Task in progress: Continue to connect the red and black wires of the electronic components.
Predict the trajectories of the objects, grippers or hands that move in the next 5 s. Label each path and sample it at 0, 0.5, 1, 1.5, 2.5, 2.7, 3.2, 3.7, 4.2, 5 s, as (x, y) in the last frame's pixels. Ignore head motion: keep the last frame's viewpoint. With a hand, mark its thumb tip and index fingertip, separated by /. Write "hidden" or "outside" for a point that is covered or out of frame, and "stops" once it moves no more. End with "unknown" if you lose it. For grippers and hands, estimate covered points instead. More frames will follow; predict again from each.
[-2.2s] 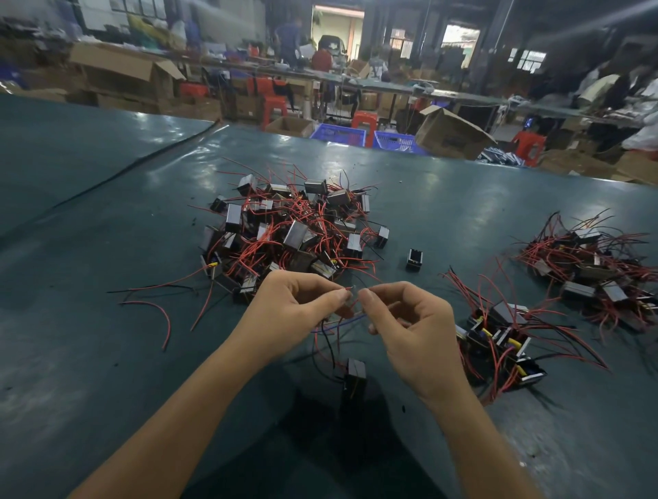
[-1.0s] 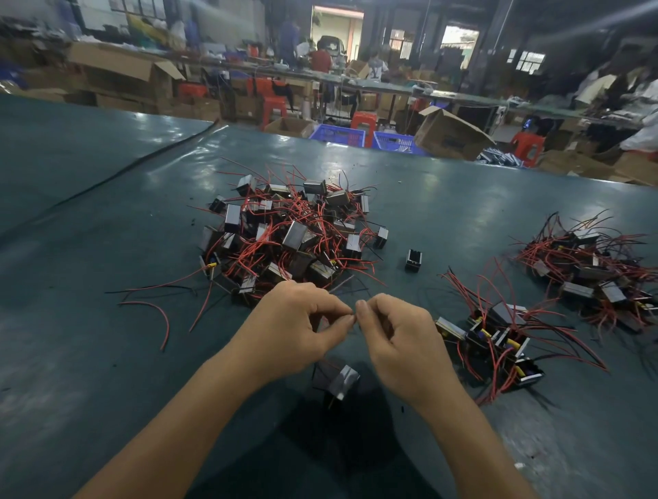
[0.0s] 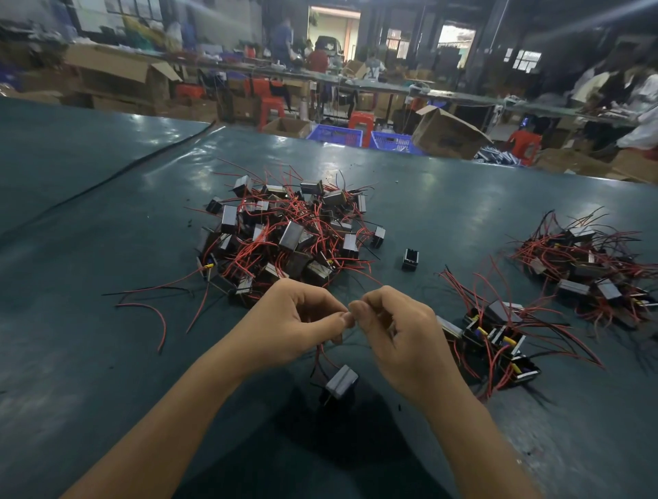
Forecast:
joined pair of black wired modules: (339, 384) (334, 383) (335, 381) (333, 382) (329, 382) stops
left hand: (351, 316)/(353, 324) (351, 315)/(349, 319) (353, 316)/(349, 318) (344, 307)/(350, 311) (345, 310)/(348, 316) (343, 312)/(348, 318) (341, 315)/(345, 315) (340, 310)/(346, 315) (347, 317)/(347, 323) (344, 309)/(348, 316)
right hand: (352, 301)/(355, 313) (355, 301)/(357, 311) (353, 296)/(356, 329) (354, 304)/(353, 304) (355, 301)/(352, 298) (354, 306)/(350, 307) (350, 299)/(348, 326) (352, 307)/(348, 299) (356, 308)/(358, 324) (354, 304)/(353, 305)

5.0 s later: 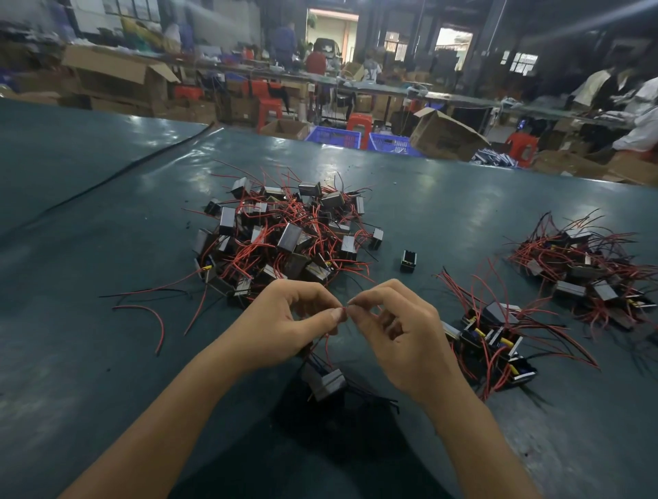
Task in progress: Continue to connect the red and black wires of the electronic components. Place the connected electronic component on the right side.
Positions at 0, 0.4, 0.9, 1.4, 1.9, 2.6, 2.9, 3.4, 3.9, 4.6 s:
joined pair of black wired modules: (324, 382) (325, 380) (324, 380) (324, 380) (324, 381) (325, 380) (325, 380) (433, 280) (455, 291) (455, 291)
left hand: (341, 311)/(345, 318) (346, 324)/(344, 328) (339, 310)/(345, 316) (345, 320)/(342, 324) (340, 312)/(340, 315) (341, 309)/(340, 312) (340, 313)/(345, 309) (342, 302)/(335, 295) (252, 274)/(233, 249) (263, 231)/(262, 221)
right hand: (351, 306)/(350, 306) (352, 319)/(360, 335) (350, 308)/(345, 302) (348, 307)/(353, 321) (350, 306)/(350, 306) (343, 300)/(343, 313) (350, 297)/(346, 303) (502, 257)/(496, 256) (395, 286)/(419, 254) (354, 300)/(370, 265)

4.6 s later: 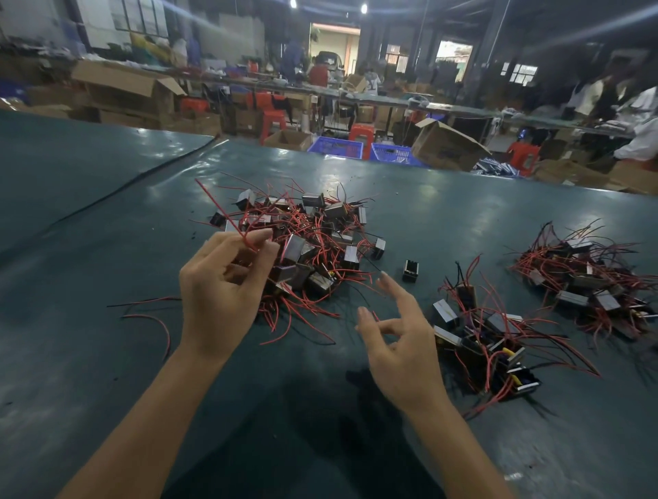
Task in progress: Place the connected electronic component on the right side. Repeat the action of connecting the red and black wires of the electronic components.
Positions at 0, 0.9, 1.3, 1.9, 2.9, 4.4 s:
black wired module with yellow part: (282, 274) (354, 325) (345, 361) (333, 361) (315, 366) (307, 357)
left hand: (269, 244)/(268, 234) (293, 260)/(314, 277) (340, 289)/(348, 314) (315, 281)/(334, 286) (292, 277)/(300, 287) (309, 280)/(319, 283)
right hand: (357, 311)/(373, 276) (366, 310)/(363, 315) (340, 321)/(331, 329) (337, 327)/(334, 326) (279, 262)/(288, 226) (382, 307)/(371, 312)

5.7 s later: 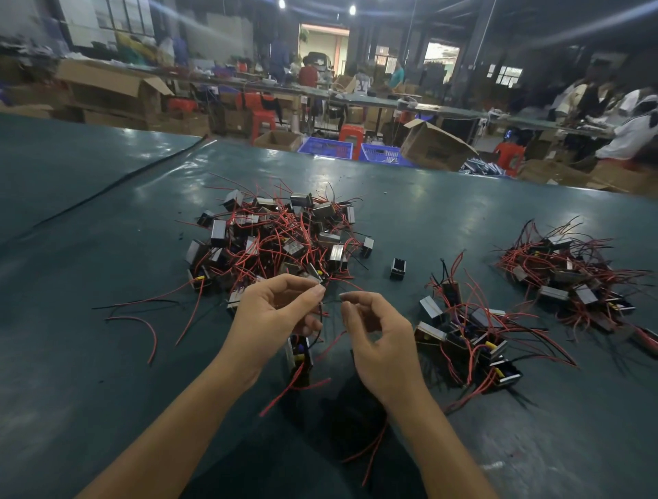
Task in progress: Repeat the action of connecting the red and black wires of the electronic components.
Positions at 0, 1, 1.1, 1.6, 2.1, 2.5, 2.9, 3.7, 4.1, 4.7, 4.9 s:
black wired module with yellow part: (299, 353) (313, 353) (315, 355) (326, 363) (333, 358) (337, 356) (341, 354) (348, 354) (351, 354) (343, 354) (345, 354)
left hand: (323, 290)/(325, 292) (331, 294)/(329, 290) (329, 292)/(328, 288) (327, 296)/(327, 291) (329, 295)/(330, 284) (317, 296)/(321, 292) (332, 303)/(335, 296) (330, 296)/(336, 322) (335, 314)/(331, 313) (337, 298)/(329, 304) (339, 312)/(337, 301)
right hand: (342, 304)/(338, 301) (336, 293)/(329, 302) (337, 294)/(328, 303) (337, 299)/(331, 307) (332, 301)/(324, 310) (321, 309)/(319, 311) (339, 299)/(329, 311) (338, 303)/(331, 317) (339, 305)/(333, 322) (337, 300)/(329, 314) (345, 297)/(336, 312)

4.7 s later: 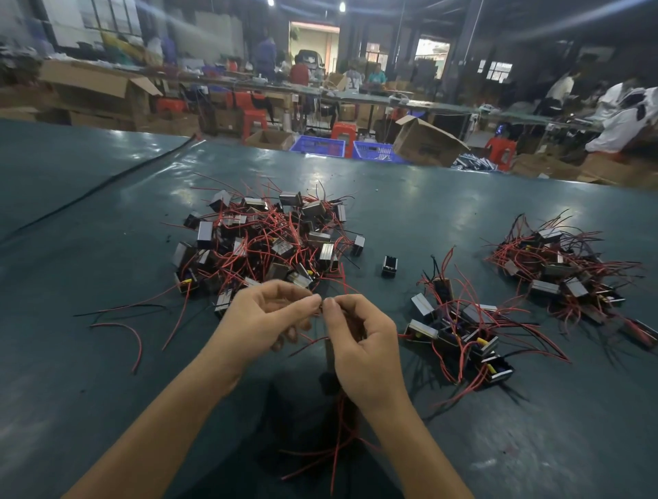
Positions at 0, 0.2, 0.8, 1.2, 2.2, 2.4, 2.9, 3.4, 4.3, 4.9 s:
black wired module with yellow part: (331, 355) (334, 355) hidden hidden (325, 361) (327, 361) (314, 355) (311, 358) (302, 364) (295, 350)
black box module with red wires: hidden hidden hidden hidden (356, 386) (358, 385) (348, 380) (349, 380) (335, 367) (325, 392)
left hand: (323, 299)/(317, 305) (326, 312)/(324, 301) (327, 306)/(330, 317) (322, 306)/(320, 306) (318, 306)/(306, 290) (316, 311)/(313, 302) (291, 291)/(288, 313) (289, 288)/(286, 315) (271, 283)/(260, 300) (300, 286)/(273, 230)
right hand: (325, 300)/(317, 314) (333, 297)/(324, 313) (330, 298)/(322, 312) (324, 305)/(318, 319) (329, 303)/(326, 306) (343, 302)/(335, 307) (334, 347)/(335, 355) (323, 344)/(338, 341) (323, 302)/(307, 325) (333, 297)/(300, 312)

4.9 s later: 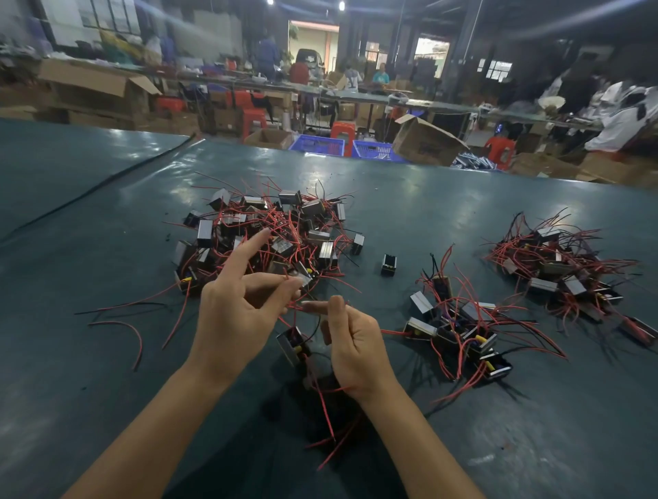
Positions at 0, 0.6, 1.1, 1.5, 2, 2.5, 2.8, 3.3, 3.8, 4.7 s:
black wired module with yellow part: (294, 347) (295, 352) (296, 353) (294, 354) (296, 367) (304, 370) (310, 373) (310, 375) (315, 369) (315, 383)
black box module with red wires: (324, 389) (330, 379) (336, 370) (335, 373) (336, 374) (337, 376) (339, 376) (339, 375) (339, 374) hidden
left hand: (300, 284)/(272, 227) (317, 293)/(322, 275) (318, 295)/(318, 275) (317, 296)/(318, 279) (314, 298)/(313, 280) (310, 305)/(317, 285) (310, 303)/(308, 300) (308, 287)/(293, 325) (321, 299)/(315, 308) (310, 288)/(302, 317)
right hand: (333, 294)/(299, 309) (331, 290)/(298, 314) (331, 290)/(317, 312) (326, 291)/(312, 306) (319, 297)/(307, 310) (316, 304)/(307, 309) (314, 306)/(306, 310) (310, 309)/(304, 309) (323, 301)/(315, 305) (311, 310)/(306, 315)

